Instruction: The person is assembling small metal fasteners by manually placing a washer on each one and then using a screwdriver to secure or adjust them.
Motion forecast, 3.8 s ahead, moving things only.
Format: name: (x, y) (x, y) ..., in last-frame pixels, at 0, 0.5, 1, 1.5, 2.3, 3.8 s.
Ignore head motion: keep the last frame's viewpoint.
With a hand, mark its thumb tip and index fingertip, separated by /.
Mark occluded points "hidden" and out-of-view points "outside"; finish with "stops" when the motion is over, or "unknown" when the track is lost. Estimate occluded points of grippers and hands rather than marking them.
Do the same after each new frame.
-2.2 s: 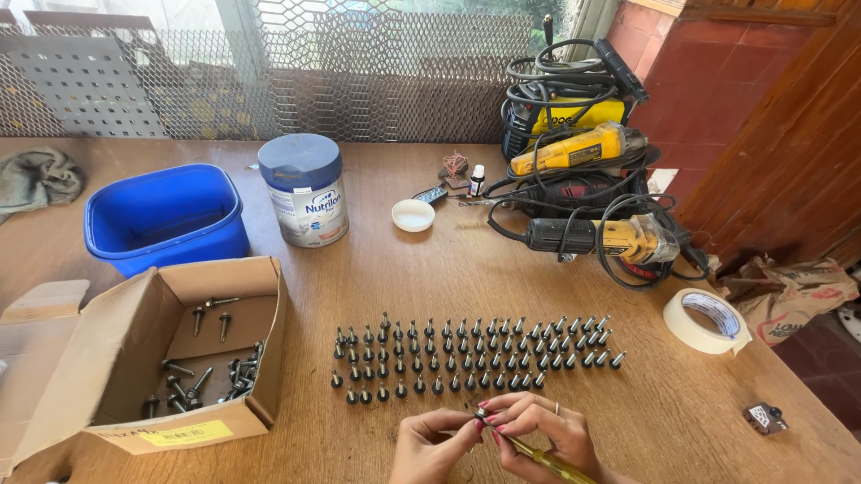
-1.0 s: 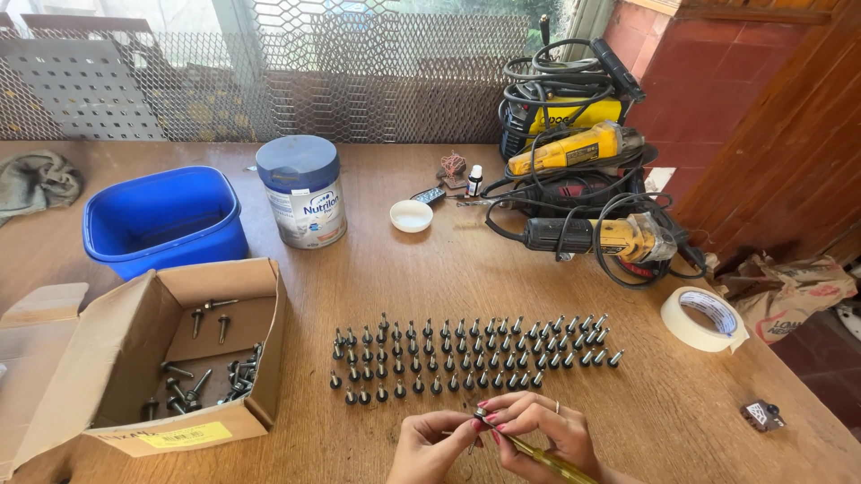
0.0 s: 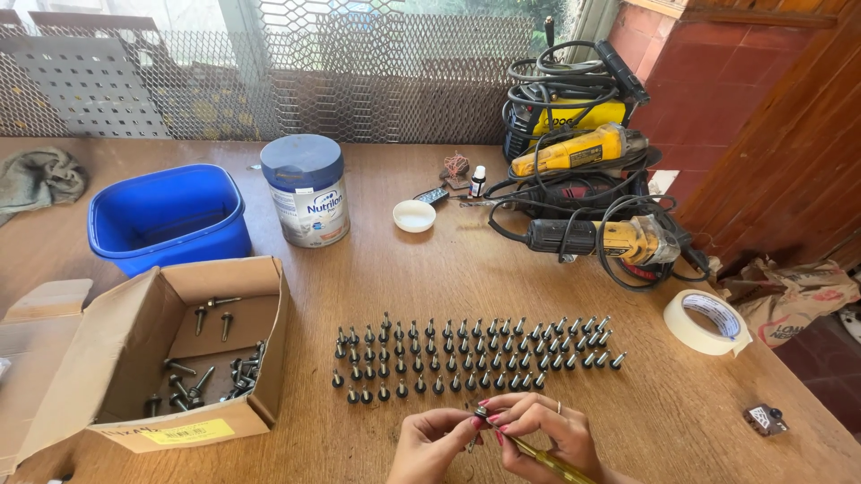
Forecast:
yellow-handled screwdriver: (546, 460) (546, 459) (542, 459) (544, 459) (538, 456) (556, 415)
right hand: (497, 434)/(511, 439) (497, 433)/(510, 438) (494, 433)/(507, 441) (496, 431)/(509, 437) (487, 433)/(492, 430) (500, 417)/(489, 412)

